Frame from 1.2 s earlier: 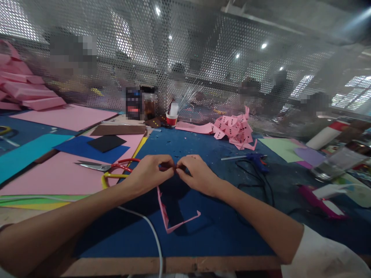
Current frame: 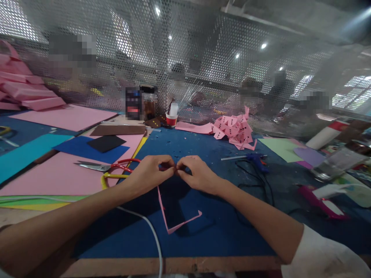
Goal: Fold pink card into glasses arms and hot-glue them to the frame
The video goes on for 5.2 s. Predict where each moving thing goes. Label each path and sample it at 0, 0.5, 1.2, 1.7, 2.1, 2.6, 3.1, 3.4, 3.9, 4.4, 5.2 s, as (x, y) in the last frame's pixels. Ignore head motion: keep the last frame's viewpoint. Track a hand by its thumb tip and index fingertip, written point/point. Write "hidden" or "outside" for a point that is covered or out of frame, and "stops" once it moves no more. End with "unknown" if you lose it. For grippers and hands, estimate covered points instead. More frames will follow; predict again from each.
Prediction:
pink card glasses: (163, 210) (161, 210) (160, 211) (159, 210) (160, 210) (162, 209) (166, 204) (167, 193) (176, 187) (183, 170) (187, 166)
left hand: (173, 168)/(175, 173) (174, 169)/(174, 173) (175, 169)/(175, 173) (175, 169)/(176, 173) (175, 169)/(175, 173) (176, 167)/(175, 172) (175, 161)/(173, 165) (174, 160)/(173, 161) (175, 154)/(172, 159) (169, 148)/(174, 149) (170, 162)/(175, 156)
right hand: (178, 172)/(177, 172) (179, 172)/(178, 174) (180, 172)/(178, 174) (181, 172)/(179, 174) (179, 173)/(178, 175) (177, 170)/(177, 173) (190, 146)/(187, 148) (166, 200)/(176, 188) (189, 190)/(187, 193) (201, 165)/(198, 167) (205, 158)/(202, 163)

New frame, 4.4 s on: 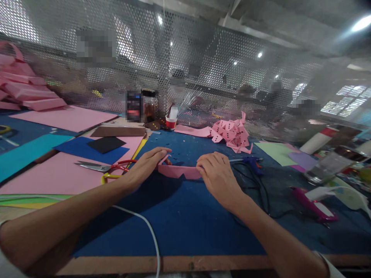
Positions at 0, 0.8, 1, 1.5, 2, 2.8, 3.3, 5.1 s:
pink card glasses: (182, 171) (185, 168) (186, 168) (184, 169) (193, 168) (196, 172) (196, 177) (195, 175)
left hand: (169, 150)/(173, 151) (169, 163)/(174, 158) (171, 162)/(173, 160) (159, 149)/(160, 148) (142, 148)/(145, 150) (148, 136)/(148, 139) (148, 135)/(147, 139) unknown
right hand: (199, 166)/(197, 168) (203, 161)/(200, 165) (200, 164)/(199, 167) (198, 166)/(198, 167) (206, 167)/(205, 170) (210, 172)/(209, 170) (210, 176)/(209, 176) (209, 173)/(208, 174)

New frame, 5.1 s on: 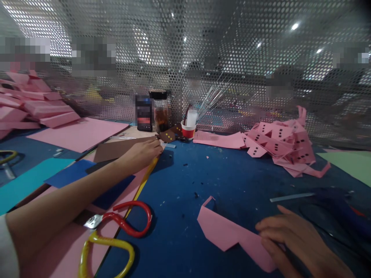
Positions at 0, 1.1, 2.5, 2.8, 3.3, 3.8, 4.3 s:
pink card glasses: (237, 235) (236, 234) (238, 233) (238, 233) (239, 230) (247, 221) outside
right hand: (268, 240)/(262, 238) (270, 239)/(262, 239) (270, 240)/(262, 240) (271, 241)/(263, 239) (274, 243)/(267, 239) (284, 241)/(278, 237) (272, 266)/(264, 276)

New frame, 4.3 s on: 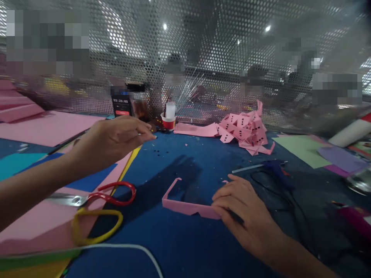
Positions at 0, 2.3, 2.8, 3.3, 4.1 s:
pink card glasses: (194, 208) (175, 211) stops
stack of coloured card sheets: (49, 212) (55, 203) (50, 209) (51, 210) (93, 208)
left hand: (150, 137)/(151, 138) (134, 133)/(133, 134) (137, 147)/(140, 141) (123, 141)/(122, 145) (144, 152)/(148, 151)
right hand: (220, 206)/(214, 211) (219, 211)/(221, 221) (219, 213)/(221, 222) (220, 212)/(221, 222) (212, 228)/(217, 229)

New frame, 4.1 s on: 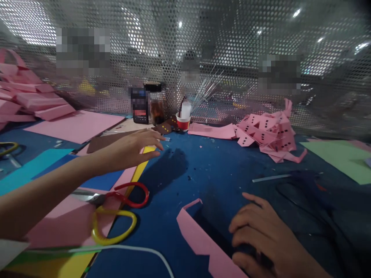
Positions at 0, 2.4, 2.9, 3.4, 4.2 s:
pink card glasses: (209, 247) hidden hidden (173, 176) (178, 189)
blue hot glue gun: (306, 181) (328, 174) (304, 173) (273, 199) (234, 231)
right hand: (234, 248)/(239, 249) (312, 180)/(297, 179) (287, 186)/(271, 180) (250, 210)/(246, 205) (225, 242)/(248, 256)

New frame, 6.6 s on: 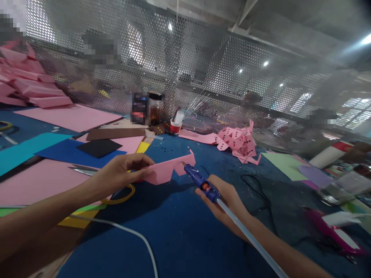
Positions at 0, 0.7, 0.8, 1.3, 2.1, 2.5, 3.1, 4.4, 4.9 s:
pink card glasses: (171, 168) (151, 139) (149, 136) (138, 139) (134, 141) (133, 141) (135, 141) (147, 151) (147, 150)
blue hot glue gun: (202, 183) (216, 151) (211, 146) (189, 146) (178, 146) (177, 146) (183, 142) stops
left hand: (156, 170)/(154, 171) (137, 146)/(136, 147) (133, 142)/(132, 143) (124, 141)/(120, 143) (118, 142)/(115, 145) (118, 142)/(114, 145) (121, 142)/(117, 145) (134, 148)/(132, 153) (134, 148)/(131, 152)
right hand: (202, 193)/(210, 197) (204, 161)/(205, 168) (201, 157)/(203, 165) (185, 153)/(188, 158) (175, 153)/(180, 158) (175, 154)/(180, 159) (177, 150)/(180, 155) (173, 153)/(176, 159) (174, 153)/(176, 158)

